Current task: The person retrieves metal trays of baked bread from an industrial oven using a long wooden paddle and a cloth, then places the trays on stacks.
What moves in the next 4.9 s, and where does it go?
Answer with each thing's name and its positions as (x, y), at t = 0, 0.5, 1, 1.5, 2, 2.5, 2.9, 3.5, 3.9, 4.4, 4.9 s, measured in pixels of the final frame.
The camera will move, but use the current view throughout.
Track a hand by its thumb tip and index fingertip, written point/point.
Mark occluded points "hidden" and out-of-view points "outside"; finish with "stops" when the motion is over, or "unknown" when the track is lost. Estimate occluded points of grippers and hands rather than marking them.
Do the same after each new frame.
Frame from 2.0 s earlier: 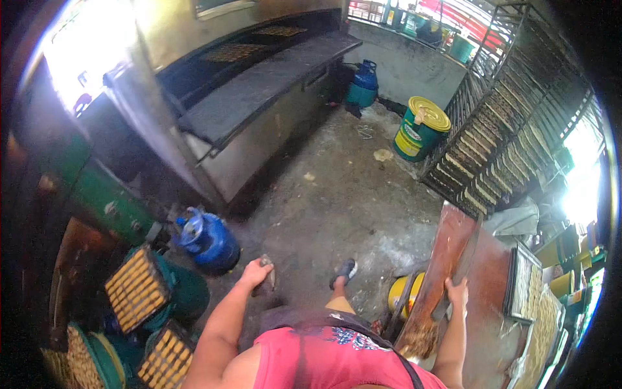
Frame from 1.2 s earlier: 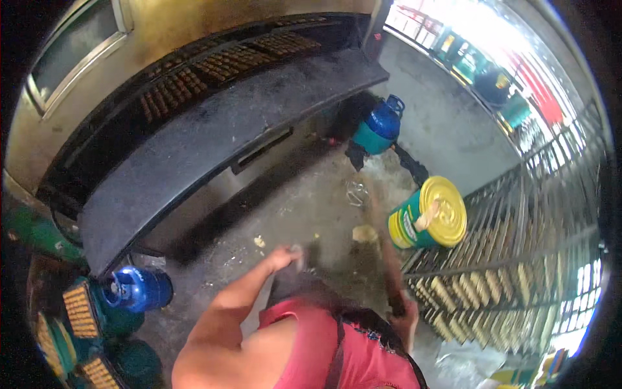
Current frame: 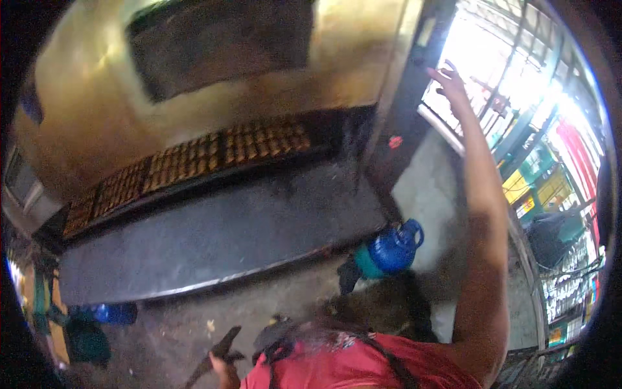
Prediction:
long wooden paddle: (214, 358) outside (241, 358) (209, 325) (160, 198) (152, 200) (126, 208) (112, 242) (144, 329) (165, 350) (190, 326)
dark grey cloth: (234, 358) (253, 356) (270, 354) (226, 347) (166, 370) (117, 361) (75, 250) (102, 238) (107, 330) (119, 369) (117, 340)
metal tray of baked bread: hidden hidden (129, 177) (129, 177) (129, 177) (129, 177) (129, 177) (144, 189) (132, 259) (115, 285) (94, 286)
left hand: (221, 342)/(233, 336) (270, 368)/(275, 367) (250, 347)/(252, 347) (190, 328)/(200, 323) (149, 374)/(151, 359) (105, 363)/(106, 351) (62, 241)/(71, 234) (98, 228)/(104, 226) (104, 325)/(107, 318) (108, 361)/(111, 354) (107, 335)/(105, 328)
right hand: (427, 70)/(446, 63) (446, 62)/(439, 56) (445, 48)/(444, 46) (293, 323)/(256, 299) (183, 215)/(179, 196) (174, 218)/(167, 198) (125, 216)/(129, 202) (124, 278)/(125, 256) (153, 358)/(160, 345) (174, 370)/(174, 352) (230, 365)/(235, 343)

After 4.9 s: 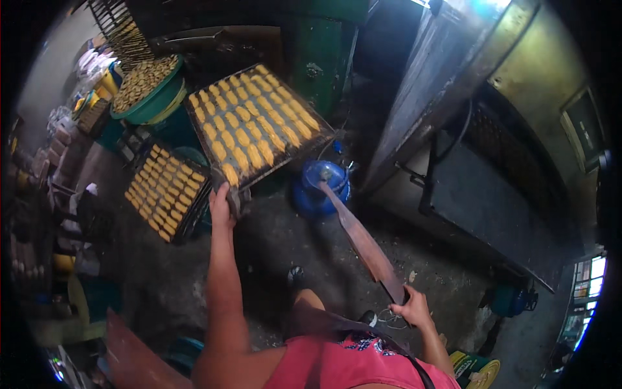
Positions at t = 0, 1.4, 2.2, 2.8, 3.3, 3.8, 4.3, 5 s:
long wooden paddle: (364, 243) (540, 321) (562, 301) (553, 275) (551, 286) (525, 322) (529, 323) (528, 317)
dark grey cloth: (233, 197) (348, 294) (488, 325) (538, 271) (545, 264) (518, 320) (523, 323) (529, 319)
metal tray of baked bread: (255, 124) (266, 147) stops
metal tray of baked bread: hidden hidden hidden hidden (549, 251) (533, 279) (540, 286) (553, 288)
left hand: (226, 182)/(227, 174) (359, 284)/(354, 280) (489, 332)/(482, 324) (543, 256)/(544, 261) (550, 255)/(549, 255) (523, 315)/(519, 309) (527, 319)/(522, 315) (532, 315)/(529, 311)
right hand: (390, 308)/(404, 286) (518, 350)/(526, 348) (560, 324)/(563, 317) (546, 288)/(551, 282) (542, 309)/(548, 301) (518, 341)/(525, 334) (527, 336)/(529, 327) (527, 321)/(529, 311)

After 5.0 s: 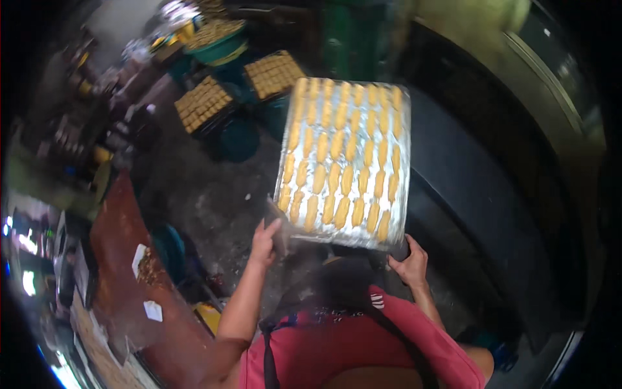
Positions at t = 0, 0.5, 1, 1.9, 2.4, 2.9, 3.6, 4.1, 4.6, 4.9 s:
long wooden paddle: (398, 249) (405, 234) (432, 220) hidden hidden hidden hidden hidden hidden hidden
dark grey cloth: (278, 229) (275, 244) (239, 183) (485, 345) (531, 347) (483, 383) (539, 378) hidden hidden hidden
metal tray of baked bread: (344, 162) (325, 148) (248, 96) (290, 152) stops
left hand: (278, 221)/(280, 214) (265, 230)/(266, 222) (227, 167)/(232, 162) (495, 341)/(495, 336) (541, 337)/(536, 330) (482, 385)/(491, 363) unknown
right hand: (389, 257)/(406, 236) (416, 278)/(430, 250) (449, 318)/(470, 287) unknown

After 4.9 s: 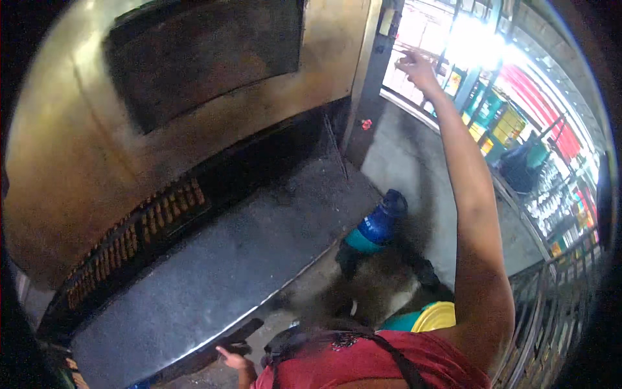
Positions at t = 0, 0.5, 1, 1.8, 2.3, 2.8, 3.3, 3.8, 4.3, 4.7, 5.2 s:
long wooden paddle: (204, 357) outside (289, 377) outside outside (309, 388) outside outside outside outside (288, 358)
dark grey cloth: (239, 349) (316, 384) (311, 354) (355, 360) (338, 355) (330, 352) (334, 358) (344, 366) (332, 358) (334, 358) (324, 350)
left hand: (215, 345)/(226, 347) outside/(302, 388) (292, 365)/(300, 359) (343, 378)/(346, 367) (323, 371)/(330, 363) (312, 365)/(320, 361) (316, 371)/(325, 366) (329, 381)/(336, 376) (315, 372)/(323, 365) (318, 373)/(325, 365) (293, 359)/(296, 347)
right hand: (395, 61)/(401, 52) (366, 51)/(381, 34) (383, 33)/(385, 19) unknown

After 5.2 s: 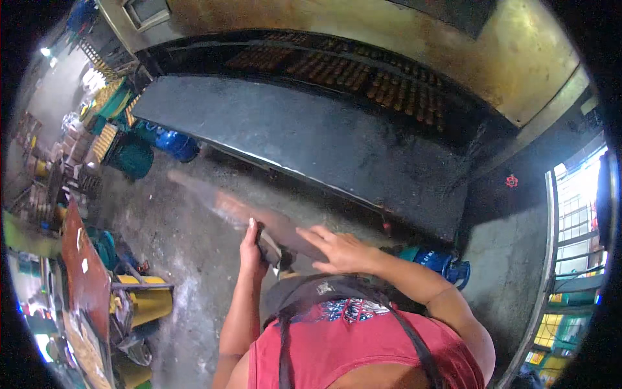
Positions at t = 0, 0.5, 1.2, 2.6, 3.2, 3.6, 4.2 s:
long wooden paddle: (248, 214) (254, 102) (246, 61) (197, 108) (172, 95) (191, 70) (184, 93)
dark grey cloth: (270, 248) (190, 235) (164, 123) (161, 145) (139, 152) (139, 153) (150, 146)
metal tray of baked bread: hidden hidden hidden (200, 52) (200, 52) (200, 52) (192, 63)
left hand: (249, 221)/(265, 222) (166, 231)/(186, 218) (155, 109)/(174, 110) (153, 136)/(169, 129) (134, 145)/(143, 142) (133, 146)/(143, 144) (144, 136)/(154, 135)
right hand: (316, 268)/(305, 232) (277, 145)/(280, 123) (246, 74)/(254, 61) (205, 152)/(209, 136) (168, 128)/(175, 115) (190, 85)/(197, 78) (182, 115)/(187, 105)

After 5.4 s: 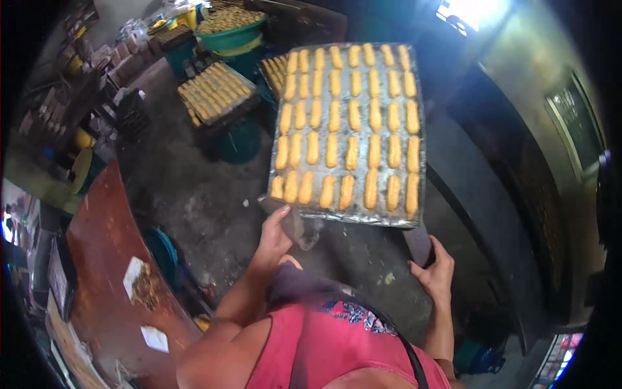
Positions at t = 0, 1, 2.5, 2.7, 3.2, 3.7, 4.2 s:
long wooden paddle: (416, 238) (532, 328) hidden hidden hidden hidden hidden
dark grey cloth: (294, 222) (406, 269) hidden hidden hidden hidden hidden
metal tray of baked bread: (348, 131) (391, 97) (391, 97) (391, 97) (391, 97) (391, 97) hidden
left hand: (290, 207)/(297, 197) (399, 248)/(398, 244) unknown
right hand: (415, 265)/(433, 237) outside/(536, 369) unknown

